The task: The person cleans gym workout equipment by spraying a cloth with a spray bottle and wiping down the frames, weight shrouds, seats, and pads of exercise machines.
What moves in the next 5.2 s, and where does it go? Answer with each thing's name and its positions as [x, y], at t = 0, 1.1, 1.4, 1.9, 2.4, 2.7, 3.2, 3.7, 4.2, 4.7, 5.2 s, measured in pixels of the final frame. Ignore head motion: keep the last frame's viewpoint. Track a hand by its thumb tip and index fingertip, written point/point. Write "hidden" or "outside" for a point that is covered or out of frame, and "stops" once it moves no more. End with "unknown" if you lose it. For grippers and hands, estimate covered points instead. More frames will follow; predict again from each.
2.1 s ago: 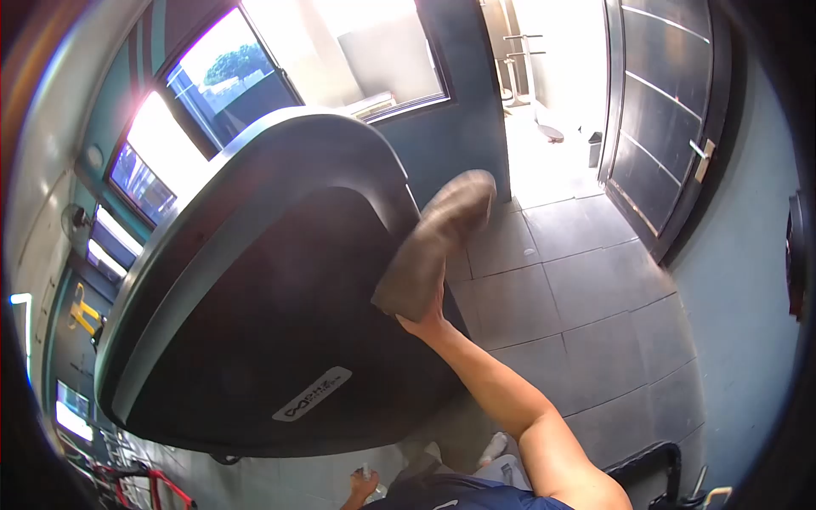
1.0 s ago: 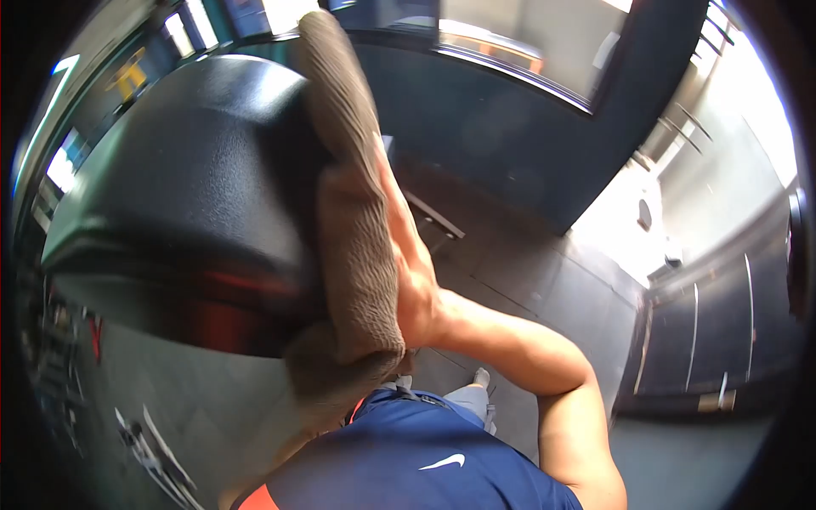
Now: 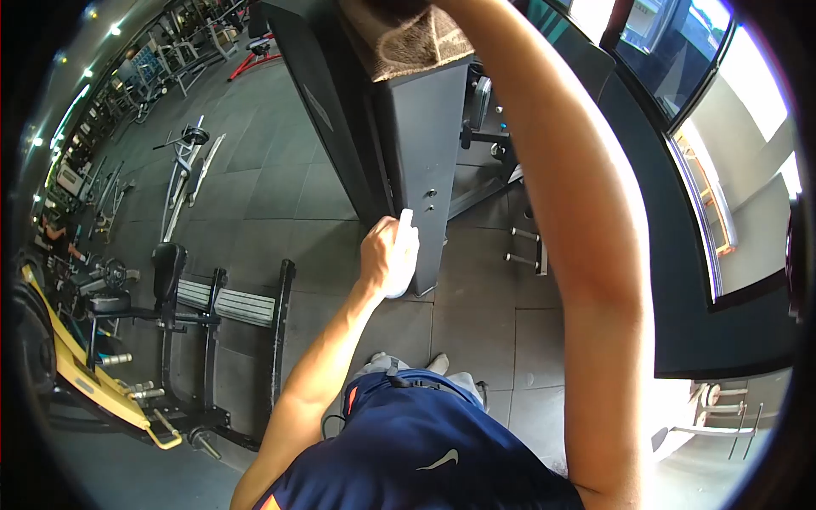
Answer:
brown cloth: [411, 41] [448, 125] [450, 211] [400, 200] [432, 172] [412, 68] [372, 63] [407, 149] [423, 174] [437, 225] [435, 246]
clear spray bottle: [402, 252] [303, 326] [296, 326] [300, 321] [285, 328] [290, 315] [292, 319] [275, 337] [290, 321] [291, 328] [348, 321]
left hand: [413, 234]/[413, 222] [309, 306]/[308, 306] [307, 309]/[304, 308] [309, 305]/[306, 303] [290, 309]/[289, 310] [294, 294]/[293, 294] [292, 298]/[291, 298] [276, 314]/[275, 316] [293, 301]/[291, 302] [296, 309]/[293, 310] [350, 309]/[344, 302]
right hand: outside [434, 117]/[462, 82] [446, 187]/[441, 185] [339, 197]/[388, 170] [373, 173]/[428, 152] [367, 82]/[386, 65] [310, 76]/[309, 35] [370, 151]/[383, 127] [375, 170]/[412, 160] [438, 204]/[440, 207] [444, 220]/[443, 250]

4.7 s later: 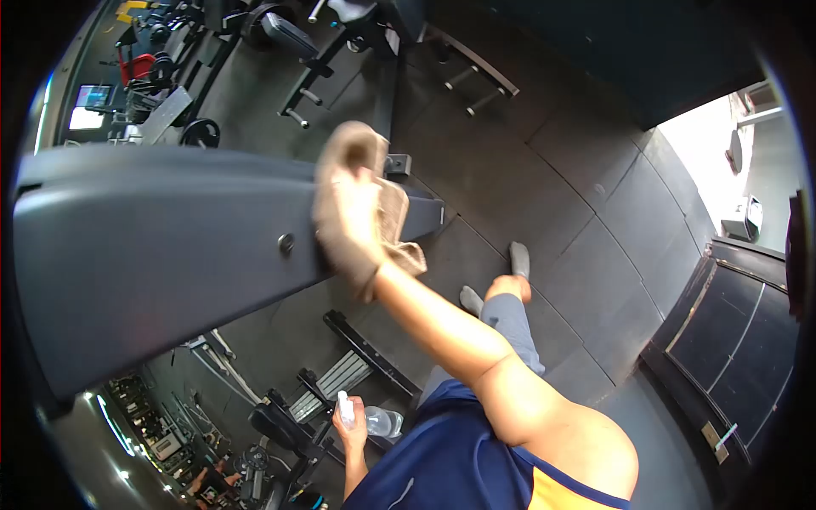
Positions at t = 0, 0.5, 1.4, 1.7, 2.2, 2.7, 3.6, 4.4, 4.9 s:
brown cloth: [361, 210] [389, 222] [404, 192] [341, 154] [117, 143] hidden hidden [133, 203] [70, 202]
clear spray bottle: [372, 418] [402, 370] [466, 317] [467, 331] [512, 376] [517, 293] hidden hidden [481, 223]
left hand: [358, 402]/[357, 402] [392, 358]/[381, 355] [464, 307]/[462, 311] [462, 316]/[459, 320] [501, 369]/[494, 375] [497, 295]/[487, 302] [405, 255]/[408, 266] [399, 252]/[411, 259] [456, 262]/[469, 263]
right hand: [333, 196]/[342, 189] [364, 190]/[403, 204] [379, 198]/[379, 190] [329, 163]/[330, 156] [125, 173]/[107, 123] unknown

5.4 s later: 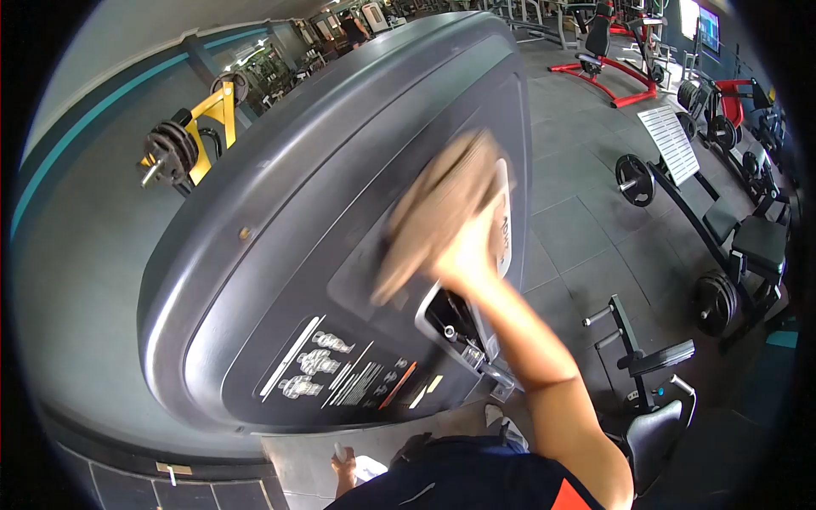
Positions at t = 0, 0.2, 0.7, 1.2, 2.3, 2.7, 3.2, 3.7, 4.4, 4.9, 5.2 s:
brown cloth: [440, 210] [459, 186] [278, 354] [412, 380] [478, 379] [527, 395] [479, 389] [477, 390] [471, 385] [457, 395] [454, 381]
clear spray bottle: [361, 465] [354, 462] [335, 465] [330, 470] [458, 423] [458, 420] [421, 447] [396, 452] [392, 452] [389, 453] [371, 456]
left hand: [347, 447]/[348, 453] [341, 444]/[341, 449] [326, 446]/[326, 446] [332, 455]/[330, 455] [461, 420]/[460, 418] [461, 412]/[457, 411] [423, 446]/[420, 442] [400, 453]/[397, 450] [408, 453]/[406, 447] [395, 455]/[394, 448] [381, 455]/[377, 450]
right hand: [431, 216]/[445, 178] [402, 208]/[422, 184] [270, 393]/[274, 350] [375, 424]/[394, 402] [493, 369]/[482, 372] [538, 392]/[531, 391] [464, 385]/[468, 384] [472, 381]/[474, 383] [457, 380]/[464, 380] [442, 386]/[448, 385] [420, 395]/[427, 379]

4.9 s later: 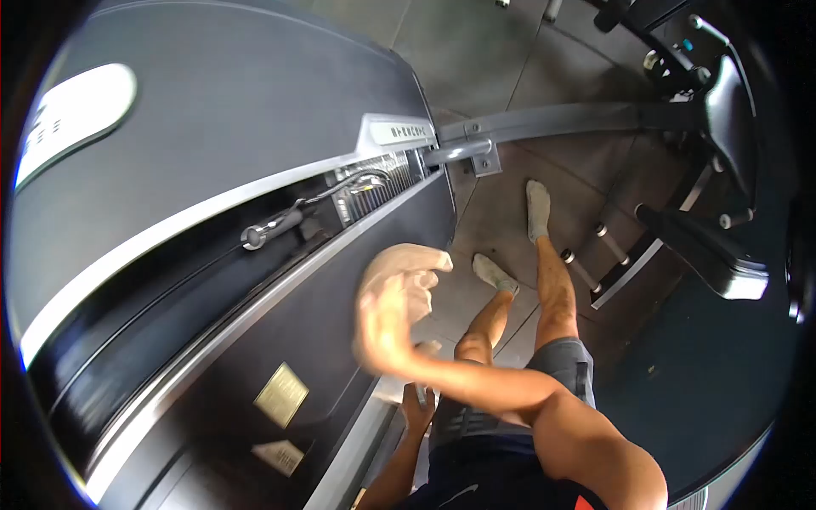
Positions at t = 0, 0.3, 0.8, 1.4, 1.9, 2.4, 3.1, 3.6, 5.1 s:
brown cloth: [402, 287] [336, 325] hidden hidden hidden [42, 161] hidden [177, 10] [428, 95]
clear spray bottle: [422, 395] [404, 424] [395, 442] [211, 269] [401, 144] [383, 453] [349, 450] [364, 462] [468, 317]
left hand: [432, 389]/[422, 382] [412, 414]/[403, 411] [403, 436]/[396, 431] [184, 236]/[183, 255] [386, 111]/[365, 108] [400, 434]/[384, 424] [369, 446]/[356, 433] [366, 436]/[357, 429] [494, 310]/[490, 303]
right hand: [357, 310]/[375, 283] [314, 399]/[301, 360] unknown

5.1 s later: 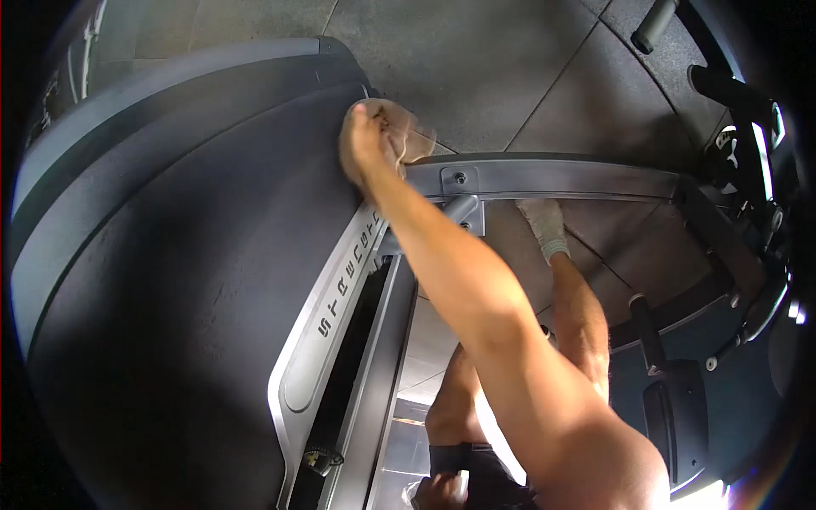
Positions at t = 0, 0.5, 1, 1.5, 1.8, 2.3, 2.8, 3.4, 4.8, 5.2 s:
brown cloth: [389, 138] [357, 137] [362, 188] hidden hidden hidden hidden hidden outside outside
clear spray bottle: [433, 491] [431, 485] [437, 495] outside outside outside hidden outside outside outside
left hand: [459, 482]/[456, 474] [455, 476]/[453, 472] [462, 483]/[461, 474] outside outside outside unknown
right hand: [340, 107]/[342, 113] [326, 204]/[336, 191] [325, 219]/[350, 197] unknown

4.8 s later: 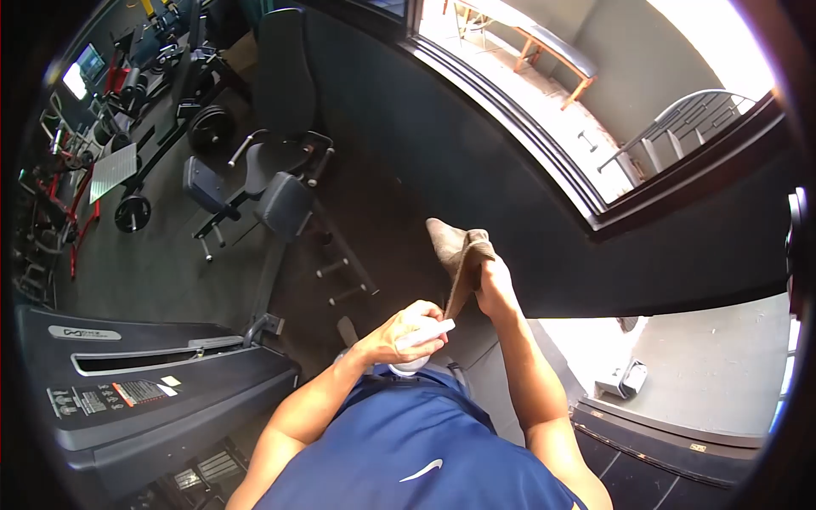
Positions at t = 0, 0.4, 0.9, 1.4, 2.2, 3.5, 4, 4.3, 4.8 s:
brown cloth: [459, 255] [468, 287] [392, 127] [314, 42] [237, 42] outside [263, 16] [261, 23] [257, 35]
clear spray bottle: [414, 349] [417, 289] [409, 161] [303, 63] [225, 46] [245, 13] [241, 26] [253, 74] [277, 121]
left hand: [439, 343]/[442, 336] [440, 256]/[440, 251] [420, 163]/[424, 157] [317, 52]/[314, 49] [228, 37]/[227, 41] [253, 9]/[254, 4] [247, 19]/[242, 20] [248, 70]/[249, 76] [264, 123]/[272, 128]
right hand: [476, 248]/[463, 241] [497, 266]/[499, 272] [404, 119]/[399, 125] [305, 34]/[310, 37] [251, 41]/[249, 40] outside [272, 24]/[264, 11] [262, 22]/[266, 22] [258, 36]/[257, 30]

